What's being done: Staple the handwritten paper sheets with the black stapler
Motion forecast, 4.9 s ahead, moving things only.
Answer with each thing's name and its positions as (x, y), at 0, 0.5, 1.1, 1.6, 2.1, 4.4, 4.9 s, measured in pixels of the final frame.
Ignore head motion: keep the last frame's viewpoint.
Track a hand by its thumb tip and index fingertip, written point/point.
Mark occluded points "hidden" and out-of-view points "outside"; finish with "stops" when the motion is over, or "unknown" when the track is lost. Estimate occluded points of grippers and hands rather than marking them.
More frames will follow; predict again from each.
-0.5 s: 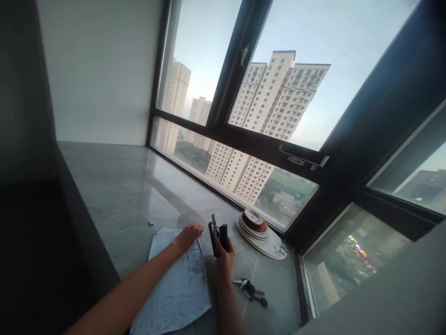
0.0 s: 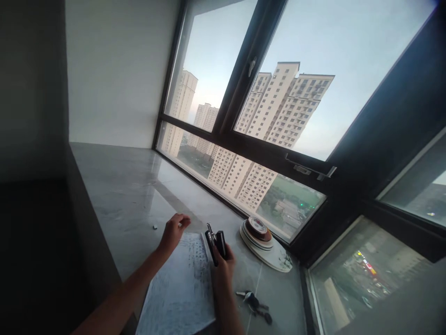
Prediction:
black stapler: (217, 246) (201, 255) (203, 256) (202, 255) (205, 254) hidden (208, 286)
handwritten paper sheets: (180, 288) (180, 288) (180, 288) (180, 288) (180, 288) (178, 280) (177, 280)
left hand: (191, 221)/(193, 221) (189, 245)/(190, 248) (191, 252)/(193, 254) (191, 249)/(193, 251) (192, 249)/(195, 246) (204, 318)/(206, 272) (203, 318)/(204, 271)
right hand: (215, 247)/(216, 241) (197, 260)/(197, 250) (202, 264)/(201, 253) (200, 261)/(199, 251) (205, 261)/(204, 250) unknown

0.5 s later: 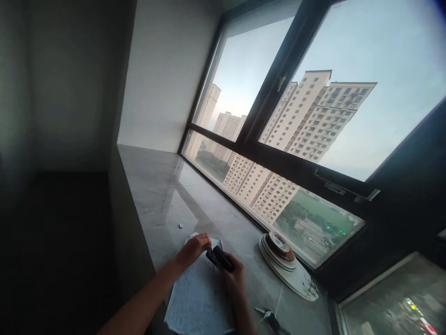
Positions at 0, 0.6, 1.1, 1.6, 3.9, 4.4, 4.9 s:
black stapler: (220, 259) (222, 260) (221, 258) (224, 258) hidden (226, 291) (225, 294)
handwritten paper sheets: (199, 293) (199, 293) (199, 293) (199, 293) (202, 277) stops
left hand: (210, 247)/(211, 250) (211, 254)/(213, 256) (212, 251)/(213, 253) (213, 251)/(215, 249) (223, 320)/(225, 276) (223, 320)/(223, 275) (222, 316)/(222, 277)

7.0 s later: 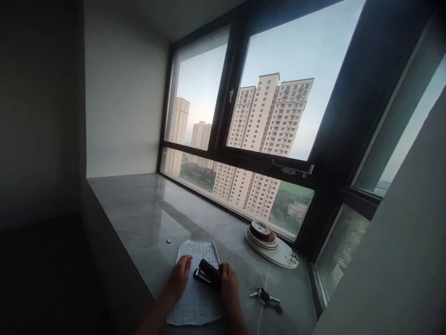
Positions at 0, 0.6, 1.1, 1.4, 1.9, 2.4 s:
black stapler: (209, 274) (212, 271) (207, 274) (203, 271) (206, 266) (223, 262)
left hand: (190, 259)/(195, 259) (186, 258)/(192, 259) (185, 261)/(193, 259) (188, 254)/(193, 256) (199, 249)/(199, 251) (204, 252)/(207, 253)
right hand: (225, 261)/(218, 269) (225, 266)/(222, 265) (215, 271)/(213, 266) (211, 278)/(202, 269) (213, 273)/(203, 264) (228, 272)/(218, 259)

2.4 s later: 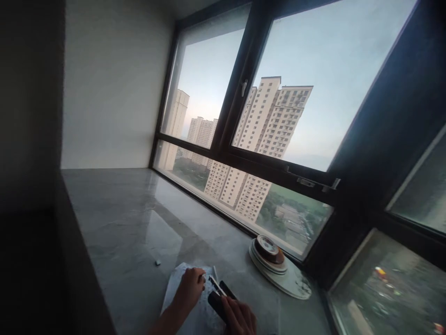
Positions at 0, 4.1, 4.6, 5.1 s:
black stapler: (222, 299) outside (204, 312) (224, 294)
handwritten paper sheets: (192, 305) (167, 299) outside outside
left hand: (197, 280)/(201, 280) (163, 313)/(168, 308) outside/(159, 324) outside/(151, 324)
right hand: (229, 314)/(217, 296) (180, 333)/(189, 318) unknown

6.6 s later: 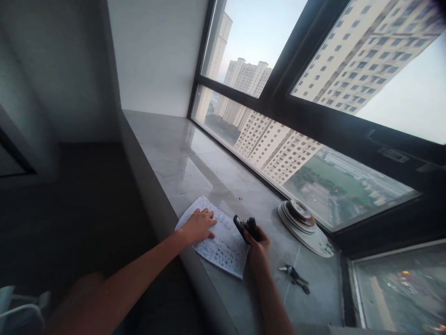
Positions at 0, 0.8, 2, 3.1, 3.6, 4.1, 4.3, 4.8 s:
black stapler: (247, 229) (260, 235) (263, 239) (261, 230) (261, 232) (276, 235) (270, 227) (242, 229)
handwritten paper sheets: (215, 238) (218, 240) (211, 233) (217, 237) (222, 234) (228, 241) (230, 237) (228, 244)
left hand: (216, 236)/(216, 225) (212, 230)/(211, 232) (202, 224)/(204, 224) (211, 230)/(218, 219) (213, 225)/(217, 228) (217, 240)/(223, 232) (220, 237)/(223, 231) (221, 234)/(221, 236)
right hand: (245, 230)/(248, 224) (258, 235)/(263, 234) (229, 235)/(226, 234) (254, 227)/(257, 222) (257, 232)/(256, 228) (273, 224)/(270, 215) (264, 228)/(265, 214) (243, 226)/(246, 213)

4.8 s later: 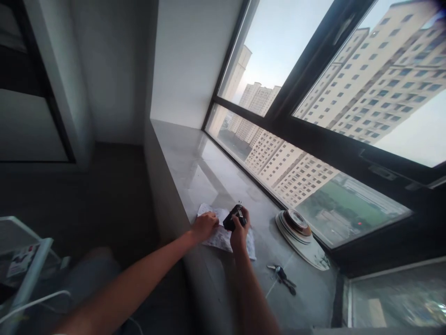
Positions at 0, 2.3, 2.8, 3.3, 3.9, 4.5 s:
black stapler: (234, 218) (231, 217) (235, 213) (233, 219) (244, 223) (237, 229)
handwritten paper sheets: (222, 234) (216, 215) (213, 212) (214, 216) (222, 228) (221, 231)
left hand: (216, 224)/(217, 227) (214, 220)/(226, 218) (213, 219)/(220, 216) (213, 228)/(222, 225) (217, 226)/(222, 223) (222, 233)/(228, 225)
right hand: (235, 216)/(240, 207) (217, 221)/(214, 218) (220, 219)/(221, 217) (233, 215)/(234, 215) (246, 214)/(244, 217) (235, 220)/(235, 222)

